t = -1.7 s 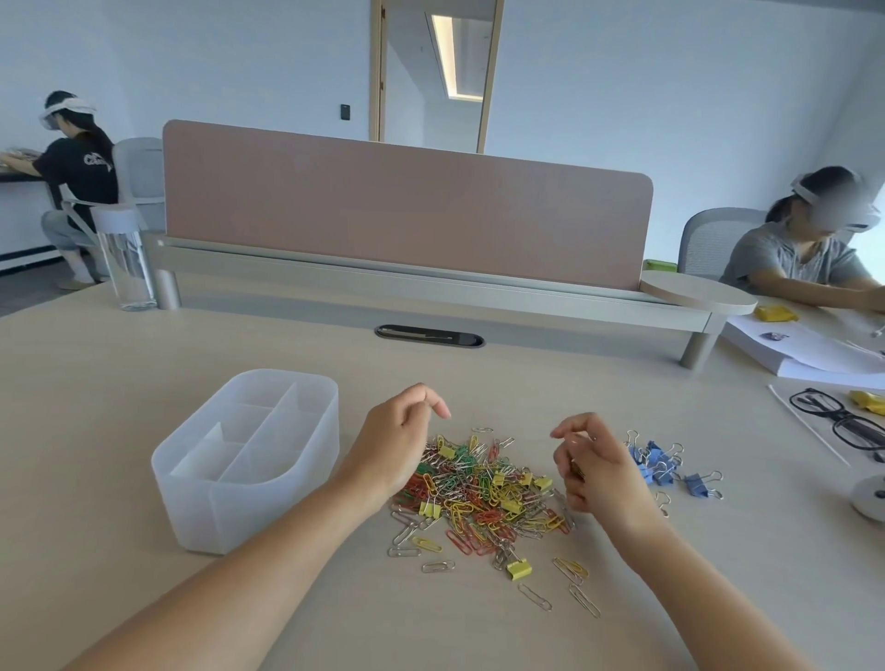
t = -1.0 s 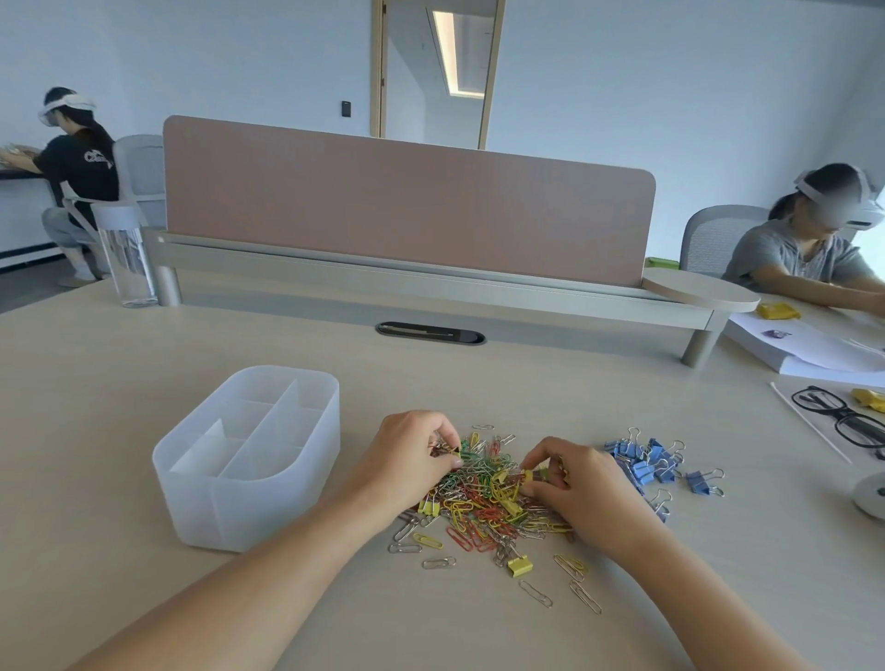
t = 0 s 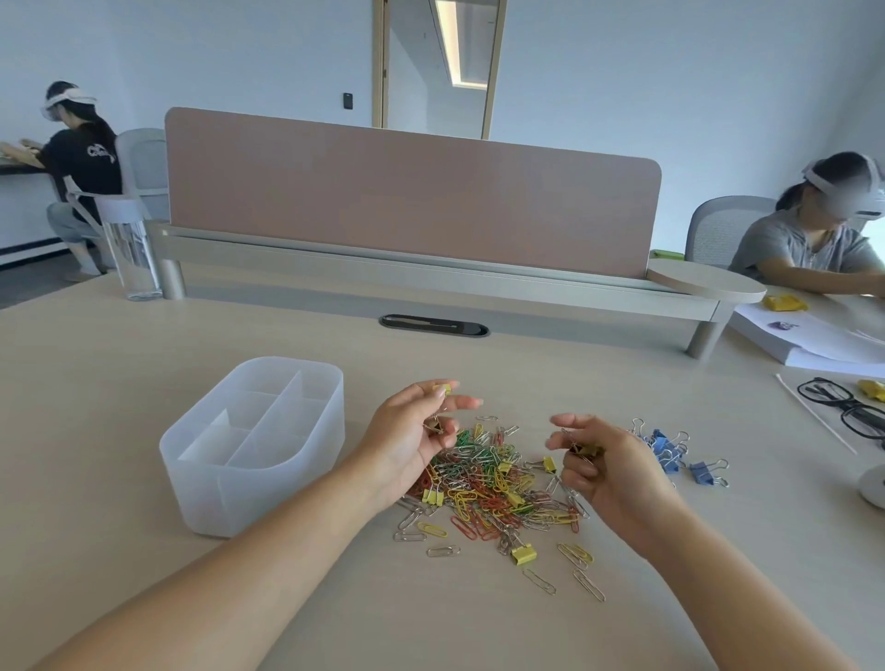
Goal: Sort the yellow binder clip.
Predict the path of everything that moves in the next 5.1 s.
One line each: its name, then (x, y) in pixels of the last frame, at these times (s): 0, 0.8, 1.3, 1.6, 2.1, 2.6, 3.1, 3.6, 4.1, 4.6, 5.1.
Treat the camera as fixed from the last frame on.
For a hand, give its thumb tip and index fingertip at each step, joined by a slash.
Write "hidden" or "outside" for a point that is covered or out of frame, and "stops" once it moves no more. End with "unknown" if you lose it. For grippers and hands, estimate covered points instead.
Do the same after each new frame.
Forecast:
yellow binder clip: (433, 497) (433, 497) (433, 497) (433, 497) (433, 497) (433, 497) (445, 494) (445, 441) (438, 460) hidden hidden
yellow binder clip: (549, 465) (544, 470) (572, 462) (574, 460) (577, 456) (580, 461) hidden hidden hidden hidden hidden
yellow binder clip: (505, 466) (505, 466) (506, 465) (485, 425) hidden hidden hidden hidden hidden hidden hidden
yellow binder clip: (514, 498) (514, 498) (514, 498) (514, 498) (514, 498) (514, 498) (514, 498) (514, 498) (515, 499) (526, 450) (546, 437)
left hand: (444, 393)/(459, 390) (505, 430)/(487, 437) (509, 439)/(495, 443) (470, 406)/(469, 425) (447, 411)/(452, 414) (450, 445)/(432, 456) (463, 476)/(440, 481) (453, 436)/(448, 436) (477, 433)/(472, 464) (528, 532)/(529, 512) (526, 568)/(546, 529)
right hand: (569, 437)/(556, 427) (539, 468)/(539, 457) (549, 470)/(556, 465) (562, 445)/(571, 456) (563, 446)/(572, 442) (552, 444)/(567, 443) (540, 425)/(584, 455) (533, 437)/(529, 462) (509, 507)/(507, 487) (536, 434)/(524, 446) (553, 423)/(576, 470)

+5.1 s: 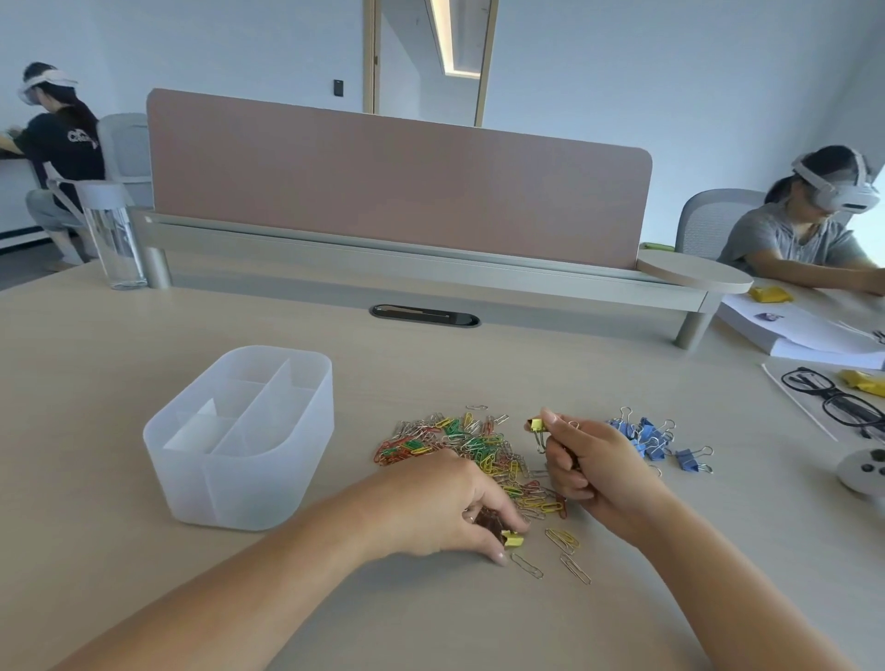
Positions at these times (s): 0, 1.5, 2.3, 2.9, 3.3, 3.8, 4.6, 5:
yellow binder clip: (535, 425) (567, 413) hidden hidden hidden hidden hidden hidden
pile of colored paper clips: (473, 457) (473, 457) (473, 457) (473, 457) (473, 457) (473, 457) (473, 457) (465, 494)
left hand: (515, 554)/(535, 515) (515, 441)/(502, 443) (546, 361)/(533, 369) (542, 364)/(536, 367) (537, 356)/(544, 354) (523, 336)/(554, 340) (477, 377)/(503, 375) (444, 443)/(399, 403)
right hand: (542, 411)/(565, 457) (561, 403)/(556, 420) (573, 361)/(564, 359) (569, 359)/(544, 357) (580, 357)/(551, 347) (588, 350)/(560, 341) (535, 398)/(506, 386) (530, 455)/(545, 430)

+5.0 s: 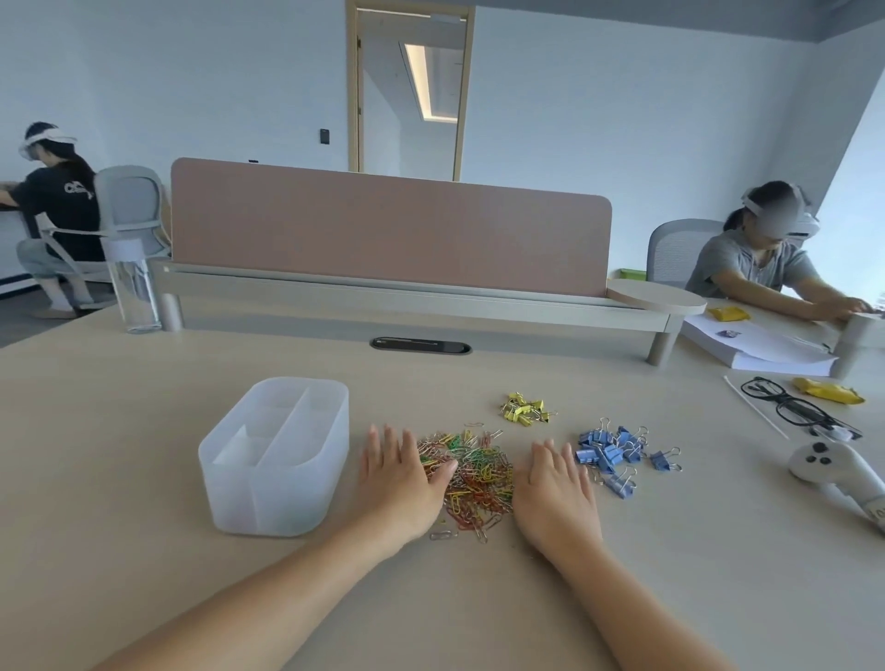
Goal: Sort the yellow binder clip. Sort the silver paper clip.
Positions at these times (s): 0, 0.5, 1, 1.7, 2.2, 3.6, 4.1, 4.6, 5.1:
left hand: (448, 455)/(406, 423) (468, 472)/(427, 422) (503, 498)/(472, 421) (517, 493)/(489, 422) (464, 420)/(460, 407) (452, 414)/(471, 405) (461, 458)/(475, 437) (477, 510)/(470, 483) (451, 498)/(493, 506)
right hand: (524, 462)/(535, 441) (491, 407)/(477, 396) (537, 412)/(506, 408) (546, 414)/(516, 409) (487, 429)/(480, 412) (500, 414)/(470, 402) (506, 462)/(494, 455) (499, 528)/(509, 503) (524, 499)/(518, 492)

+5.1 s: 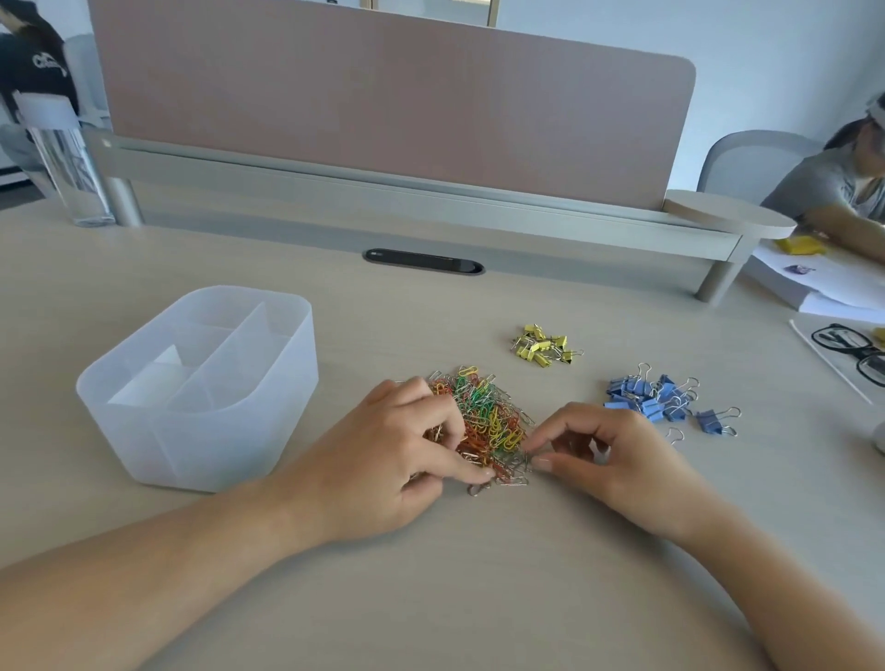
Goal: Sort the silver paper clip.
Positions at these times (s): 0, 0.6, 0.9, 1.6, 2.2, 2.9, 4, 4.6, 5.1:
bunch of silver paper clips: (503, 477) (503, 477) (503, 477) (512, 480) (513, 495) (476, 534) (474, 542) stops
left hand: (438, 457)/(493, 471) (438, 469)/(490, 473) (440, 467)/(499, 458) (435, 456)/(484, 476) (447, 473)/(505, 462) (482, 517)/(485, 504) (421, 450)/(456, 455) (420, 474)/(477, 486) (410, 475)/(463, 501)
right hand: (534, 463)/(528, 455) (520, 480)/(524, 475) (519, 477)/(518, 457) (536, 462)/(547, 458) (542, 485)/(525, 466) (491, 527)/(495, 516) (529, 491)/(486, 489) (524, 479)/(483, 451) (514, 502)/(467, 505)

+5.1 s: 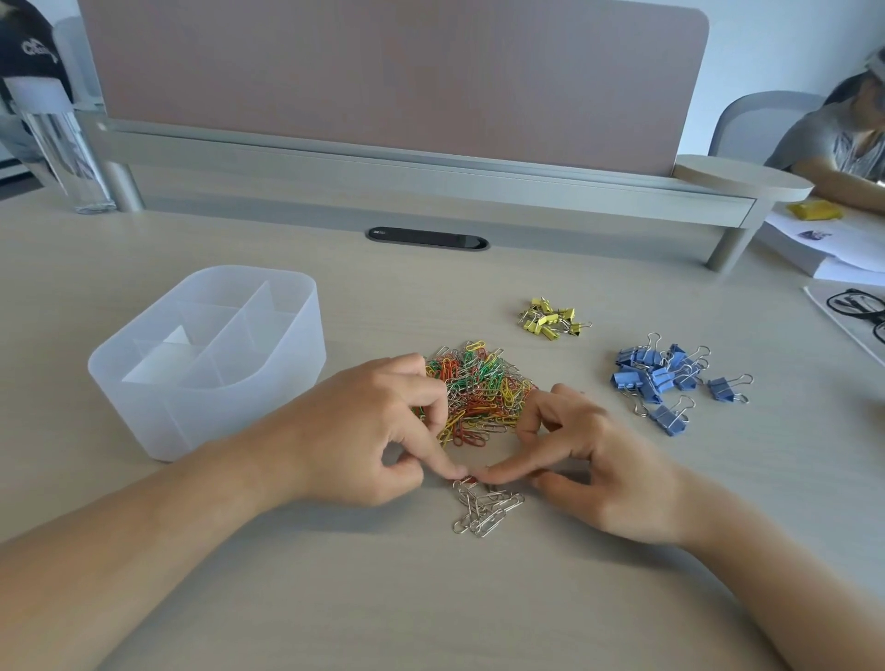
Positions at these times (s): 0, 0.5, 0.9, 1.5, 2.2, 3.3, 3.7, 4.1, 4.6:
red paper clip: (463, 477) (467, 457) (471, 453) (461, 438) hidden (479, 436) (532, 455) (532, 455) hidden
left hand: (421, 446)/(475, 470) (421, 432)/(472, 452) (427, 429)/(477, 441) (425, 416)/(465, 434) (422, 426)/(493, 423) (424, 428)/(484, 435) (454, 444)/(518, 436) (434, 422)/(495, 419) (423, 414)/(467, 442)
right hand: (525, 471)/(478, 473) (534, 474)/(484, 479) (544, 444)/(489, 425) (574, 459)/(502, 467) (582, 448)/(522, 457) (566, 414)/(537, 435) (581, 421)/(534, 428) (595, 414)/(548, 424) (566, 444)/(513, 443)

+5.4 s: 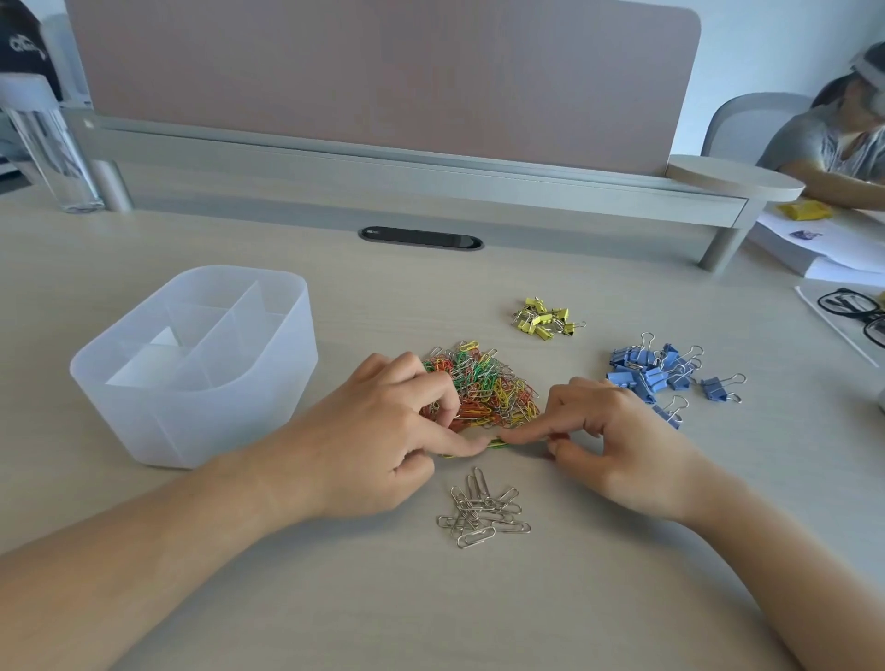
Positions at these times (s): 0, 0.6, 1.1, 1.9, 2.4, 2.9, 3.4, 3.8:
green paper clip: (496, 443) (496, 454) (506, 460) stops
yellow paper clip: (448, 455) (448, 455) (404, 468) (383, 479) stops
yellow paper clip: hidden (490, 436) (424, 456) (403, 474) stops
yellow paper clip: hidden hidden hidden (428, 442) (453, 459) (410, 485) stops
red paper clip: hidden hidden hidden hidden (467, 433) (452, 445) (473, 440) (474, 441)
left hand: (418, 435)/(490, 441) (416, 419)/(493, 410) (401, 417)/(448, 446) (372, 418)/(425, 449) (393, 429)/(447, 453) (387, 423)/(453, 441) (387, 424)/(458, 430) (393, 426)/(452, 438)
right hand: (550, 439)/(500, 436) (545, 444)/(505, 445) (555, 438)/(506, 438) (484, 470)/(429, 444) (509, 454)/(454, 443) (521, 441)/(455, 434) (560, 423)/(499, 432) (561, 438)/(486, 427)

